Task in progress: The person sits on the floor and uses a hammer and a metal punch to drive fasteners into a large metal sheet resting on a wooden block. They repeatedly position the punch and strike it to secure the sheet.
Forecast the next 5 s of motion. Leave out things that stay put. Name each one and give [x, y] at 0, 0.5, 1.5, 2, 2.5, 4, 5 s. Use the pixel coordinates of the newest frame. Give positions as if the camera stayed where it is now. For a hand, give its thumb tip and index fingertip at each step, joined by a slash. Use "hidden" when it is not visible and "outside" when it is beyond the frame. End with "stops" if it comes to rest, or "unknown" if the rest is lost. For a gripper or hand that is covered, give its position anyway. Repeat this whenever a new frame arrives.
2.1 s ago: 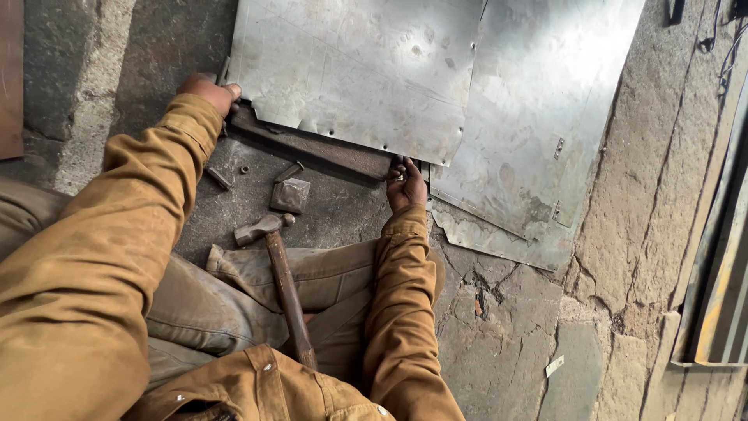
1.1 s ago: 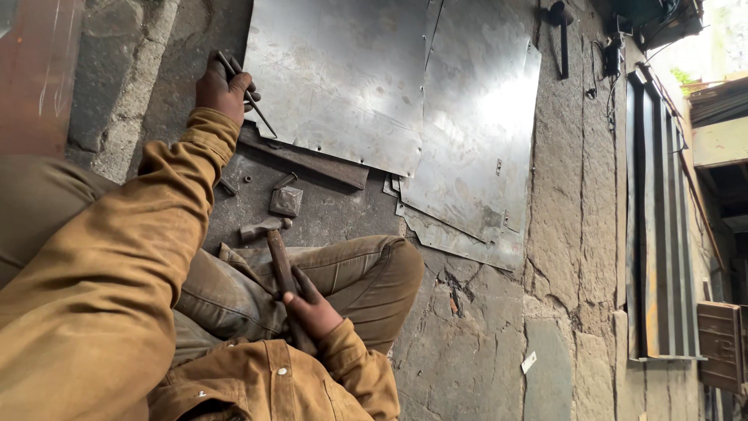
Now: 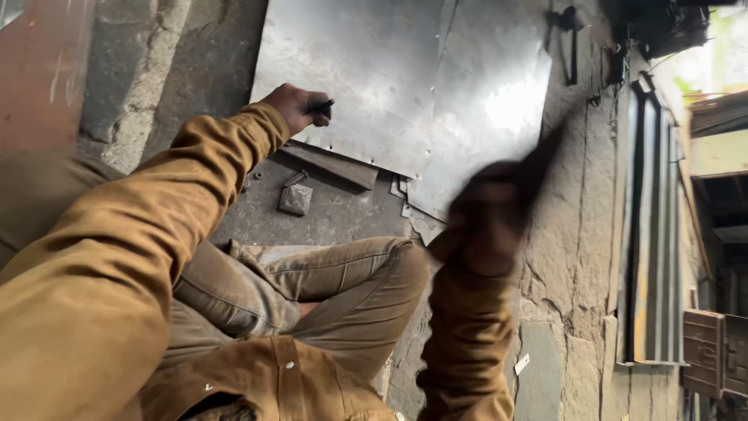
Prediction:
ball-peen hammer: [549, 146] [324, 212] [292, 274] [292, 274] [309, 241] [313, 150] [325, 155]
large notched metal sheet: [351, 68] [351, 68] [362, 55] [363, 23] [354, 42] [344, 58] [334, 56]
thin pointed metal rod: hidden [286, 111] [269, 209] stops
short steel chisel: [319, 106] [292, 79] [333, 250] [284, 219] [235, 188] stops
left hand: [326, 115]/[328, 108] [306, 87]/[305, 90] [277, 121]/[254, 109] [263, 90]/[243, 79] [267, 84]/[243, 76] [268, 85]/[247, 83] [262, 79]/[240, 74]
right hand: [461, 177]/[459, 163] [324, 253]/[341, 220] [322, 261]/[322, 246] [268, 205]/[269, 186] [298, 279]/[311, 251] [311, 178]/[328, 144] [314, 191]/[333, 159]

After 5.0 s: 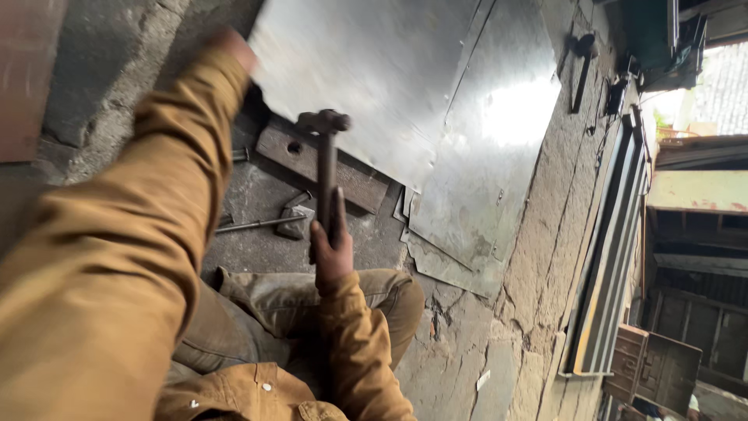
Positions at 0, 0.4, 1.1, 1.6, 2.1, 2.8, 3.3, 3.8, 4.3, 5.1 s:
ball-peen hammer: [326, 170] [483, 148] [383, 160] [455, 252] [365, 241] [367, 224] [382, 250] [394, 222] [441, 186] [360, 160]
large notched metal sheet: [362, 70] [347, 71] [351, 77] [371, 72] [402, 106] [402, 106] [402, 106] [402, 106] [402, 106] [388, 96]
small square metal block: [294, 222] [294, 222] [294, 222] [294, 222] [294, 222] [301, 243] [346, 213] [308, 107] [312, 113] [332, 118]
left hand: [271, 76]/[243, 62] [244, 56]/[189, 19] [250, 69]/[194, 21] [294, 104]/[255, 90] [304, 191]/[298, 174] [278, 247]/[287, 219] [344, 229]/[327, 186] [291, 122]/[295, 79] [298, 130]/[300, 93] [320, 136]/[310, 108]
right hand: [313, 225]/[340, 190] [401, 221]/[429, 195] [330, 202]/[367, 175] [383, 247]/[392, 238] [330, 235]/[338, 229] [336, 235]/[343, 233] [366, 235]/[368, 234] [359, 242]/[368, 234] [373, 213]/[393, 202] [357, 196]/[381, 174]

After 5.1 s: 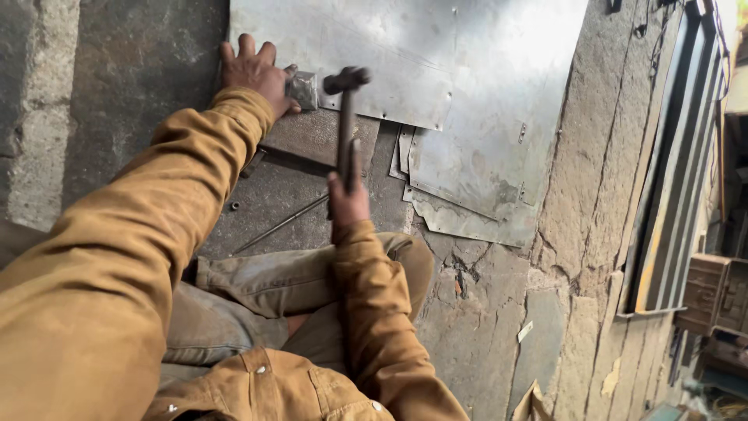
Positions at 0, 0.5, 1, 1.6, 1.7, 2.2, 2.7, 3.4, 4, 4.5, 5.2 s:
ball-peen hammer: [346, 129] [340, 136] [347, 135] [396, 203] [394, 200] [428, 200] [417, 154] [402, 149] [382, 150] [571, 156] [582, 166]
large notched metal sheet: [345, 49] [342, 59] [349, 81] stops
small square metal block: [302, 90] [312, 95] [307, 120] [288, 214] stops
short steel chisel: hidden hidden hidden [250, 197] [255, 171] [311, 72] [320, 64] [322, 69] [314, 79] [303, 80] [307, 87]
left hand: [294, 113]/[278, 85] [302, 118]/[279, 96] [287, 142]/[273, 111] [238, 176]/[226, 164] [249, 164]/[240, 147] [307, 84]/[304, 80] [317, 88]/[316, 83] [319, 92]/[318, 85] [319, 98]/[312, 90] [313, 100]/[310, 90] [305, 100]/[303, 93]
right hand: [335, 169]/[359, 141] [330, 183]/[353, 154] [332, 174]/[356, 153] [357, 201]/[366, 191] [356, 198]/[365, 190] [378, 192]/[382, 189] [387, 181]/[389, 184] [374, 182]/[377, 186] [362, 191]/[376, 173] [436, 159]/[486, 115] [527, 169]/[587, 156]

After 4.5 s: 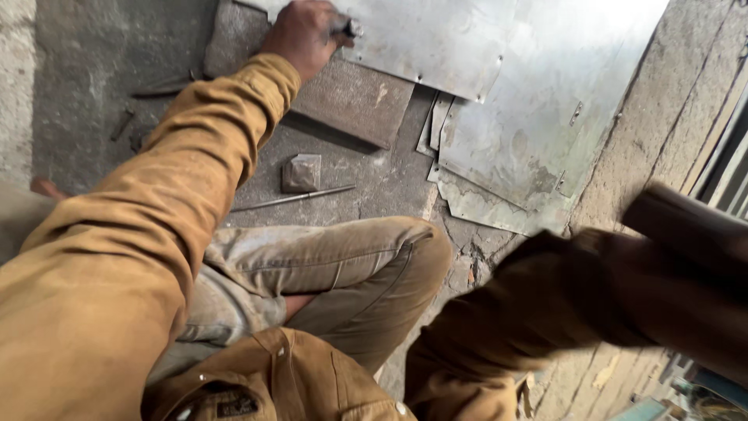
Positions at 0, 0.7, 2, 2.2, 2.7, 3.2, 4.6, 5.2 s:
ball-peen hammer: [695, 225] [731, 271] [525, 107] [706, 222] [427, 108] [386, 102] [404, 83] [463, 165]
large notched metal sheet: [392, 33] [392, 33] [392, 33] [392, 33] [392, 33] [399, 30] [423, 22] [423, 22]
short steel chisel: [345, 27] [343, 26] [340, 24] [339, 26] outside hidden [262, 50] [225, 149]
left hand: [350, 41]/[348, 26] [340, 38]/[338, 27] [338, 31]/[335, 21] [337, 35]/[333, 27] [349, 14]/[341, 0] [304, 44]/[269, 27] [251, 116]/[243, 92] [146, 102]/[129, 61]
right hand: [497, 170]/[587, 132] [631, 235]/outside [459, 188]/[526, 143] [654, 247]/[671, 191] [394, 172]/[440, 131] [370, 168]/[405, 129] [380, 146]/[423, 114] [413, 161]/[417, 158]

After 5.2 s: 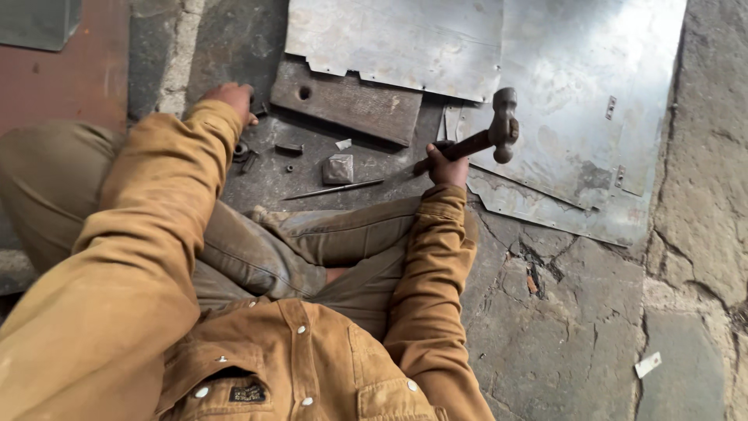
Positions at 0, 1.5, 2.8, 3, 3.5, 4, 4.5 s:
ball-peen hammer: [473, 143] [439, 69] [458, 92] [457, 91] [450, 89] [445, 81] [413, 90]
tapered steel punch: [256, 112] [368, 4] [376, 35] [377, 37] [378, 37] [384, 39] [382, 43]
left hand: [245, 116]/[239, 96] [376, 20]/[372, 17] [378, 50]/[377, 47] [380, 52]/[378, 49] [381, 52]/[379, 48] [387, 57]/[386, 49] [388, 55]/[387, 46]
right hand: [429, 147]/[434, 147] [418, 114]/[448, 88] [438, 125]/[467, 105] [437, 125]/[466, 104] [432, 125]/[460, 103] [429, 123]/[458, 92] [403, 136]/[426, 103]

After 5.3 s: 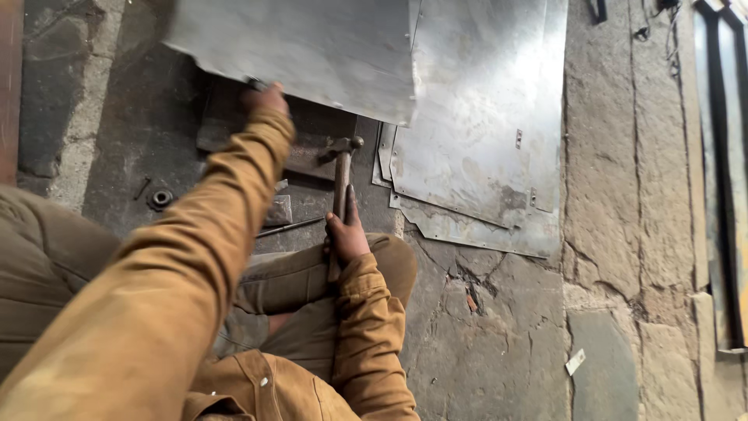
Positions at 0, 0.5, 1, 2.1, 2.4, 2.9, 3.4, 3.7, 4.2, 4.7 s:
ball-peen hammer: [341, 189] [313, 163] [290, 124] [353, 84] [467, 177] [291, 141] [492, 130] [299, 111] [303, 137] [320, 154]
large notched metal sheet: [298, 44] [259, 41] [250, 48] [232, 44] [234, 49] [239, 54] [246, 72] [252, 74] [240, 67] [240, 67]
tapered steel punch: [257, 85] [223, 102] [228, 99] [216, 99] [215, 93] [221, 96] [207, 103] [214, 111] [204, 73] [249, 80]
left hand: [269, 88]/[267, 96] [239, 104]/[214, 113] [244, 105]/[224, 113] [228, 102]/[206, 106] [229, 100]/[215, 105] [235, 108]/[222, 111] [213, 116]/[205, 115] [219, 112]/[208, 114] [221, 84]/[214, 85] [257, 82]/[255, 79]
right hand: [329, 218]/[351, 193] [308, 211]/[335, 170] [287, 158]/[294, 138] [322, 183]/[342, 146] [324, 161]/[339, 139] [289, 192]/[303, 160] [377, 123]/[376, 111] [302, 164]/[317, 128] [309, 185]/[324, 151] [317, 197]/[336, 166]

